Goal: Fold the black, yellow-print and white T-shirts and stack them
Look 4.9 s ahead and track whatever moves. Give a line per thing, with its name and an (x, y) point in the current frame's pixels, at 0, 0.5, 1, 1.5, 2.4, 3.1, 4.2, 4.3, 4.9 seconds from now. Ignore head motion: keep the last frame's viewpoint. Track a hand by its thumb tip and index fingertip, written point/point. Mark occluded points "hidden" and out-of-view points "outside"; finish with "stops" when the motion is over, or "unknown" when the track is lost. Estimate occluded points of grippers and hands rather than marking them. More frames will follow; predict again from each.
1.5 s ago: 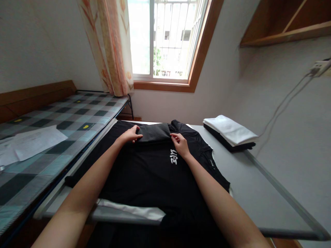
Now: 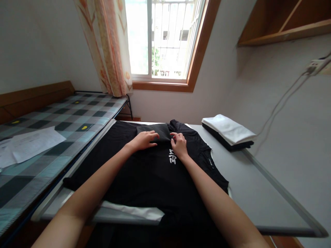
folded plain black T-shirt: (156, 132) (158, 131) (157, 131) (155, 136) (151, 141) (154, 140) (154, 141) (154, 140) (153, 138)
left hand: (156, 145)/(159, 139) (154, 143)/(158, 140) (153, 141)/(156, 139) (148, 149)/(149, 145) (154, 141)/(155, 132) (152, 135)/(151, 131) (151, 137)/(152, 132) (152, 137)/(154, 133) (146, 131)/(147, 132)
right hand: (172, 139)/(170, 135) (167, 143)/(165, 138) (169, 142)/(166, 136) (159, 149)/(158, 147) (152, 135)/(153, 131) (158, 137)/(163, 131) (160, 132)/(164, 133) stops

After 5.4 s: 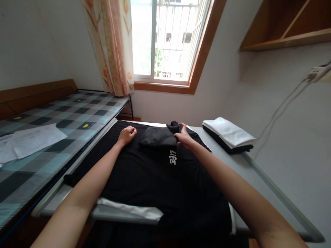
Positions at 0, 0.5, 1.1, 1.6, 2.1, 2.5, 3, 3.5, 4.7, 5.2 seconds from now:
folded plain black T-shirt: (158, 137) (183, 140) (237, 94) (233, 113) (230, 127) (234, 127) stops
black T-shirt with white lettering: (152, 169) (152, 169) (152, 169) (152, 169) (152, 169) (152, 169) (152, 169) (155, 161) (156, 143) (156, 142)
white T-shirt with yellow print: (138, 211) (138, 211) (138, 211) (138, 211) (138, 211) (138, 211) (138, 211) (141, 203) (151, 166) (153, 162)
left hand: (136, 130)/(137, 133) (137, 132)/(137, 135) (137, 132)/(137, 135) (137, 132)/(138, 135) (138, 132)/(138, 135) (137, 132)/(138, 135) (140, 134)/(140, 132) (138, 151)/(136, 141) (145, 134)/(142, 128) (137, 134)/(136, 131)
right hand: (173, 135)/(175, 126) (197, 140)/(193, 136) (259, 91)/(251, 87) unknown

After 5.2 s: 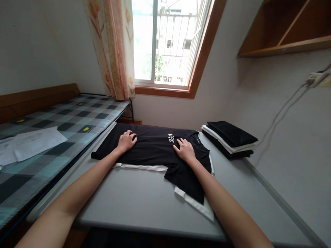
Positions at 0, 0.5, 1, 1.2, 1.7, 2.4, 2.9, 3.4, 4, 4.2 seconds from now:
left hand: (136, 138)/(136, 135) (129, 143)/(124, 137) (128, 140)/(125, 134) (136, 146)/(136, 138) (137, 150)/(138, 142) (138, 152)/(139, 147) (143, 160)/(143, 160) (143, 151)/(143, 151) (143, 158)/(142, 158) (141, 160)/(140, 161)
right hand: (174, 145)/(177, 140) (182, 150)/(188, 144) (184, 148)/(187, 143) (182, 149)/(185, 143) (183, 150)/(185, 144) (185, 149)/(186, 145) (198, 146)/(198, 150) (169, 160)/(172, 162) (167, 165)/(168, 167) (170, 165)/(172, 167)

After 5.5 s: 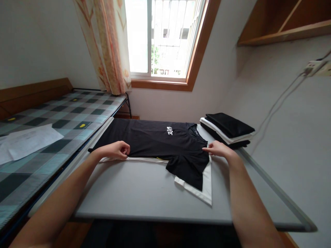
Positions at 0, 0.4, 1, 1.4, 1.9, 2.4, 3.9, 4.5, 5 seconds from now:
left hand: (125, 158)/(125, 157) (126, 158)/(124, 157) (126, 156)/(124, 155) (125, 157)/(124, 156) (134, 152)/(126, 153) (137, 147)/(130, 150) (139, 150)/(137, 151) (129, 158)/(131, 158) (122, 155)/(122, 155)

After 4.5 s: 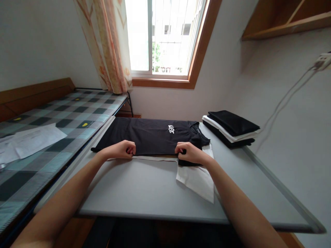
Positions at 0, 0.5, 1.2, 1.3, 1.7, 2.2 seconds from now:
left hand: (131, 157)/(133, 157) (123, 153)/(124, 154) (122, 153)/(120, 154) (118, 153)/(117, 153) (101, 156)/(105, 153) (94, 144)/(96, 145)
right hand: (181, 156)/(177, 157) (179, 151)/(176, 151) (180, 151)/(177, 151) (181, 150)/(178, 150) (181, 150)/(177, 150) (182, 148)/(179, 148)

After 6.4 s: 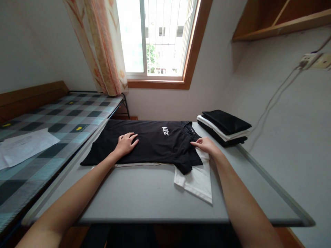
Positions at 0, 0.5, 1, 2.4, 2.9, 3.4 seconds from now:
left hand: (137, 140)/(137, 136) (137, 140)/(138, 136) (153, 155)/(157, 152) (164, 163)/(170, 158) (178, 170)/(184, 167) (180, 163)/(182, 163)

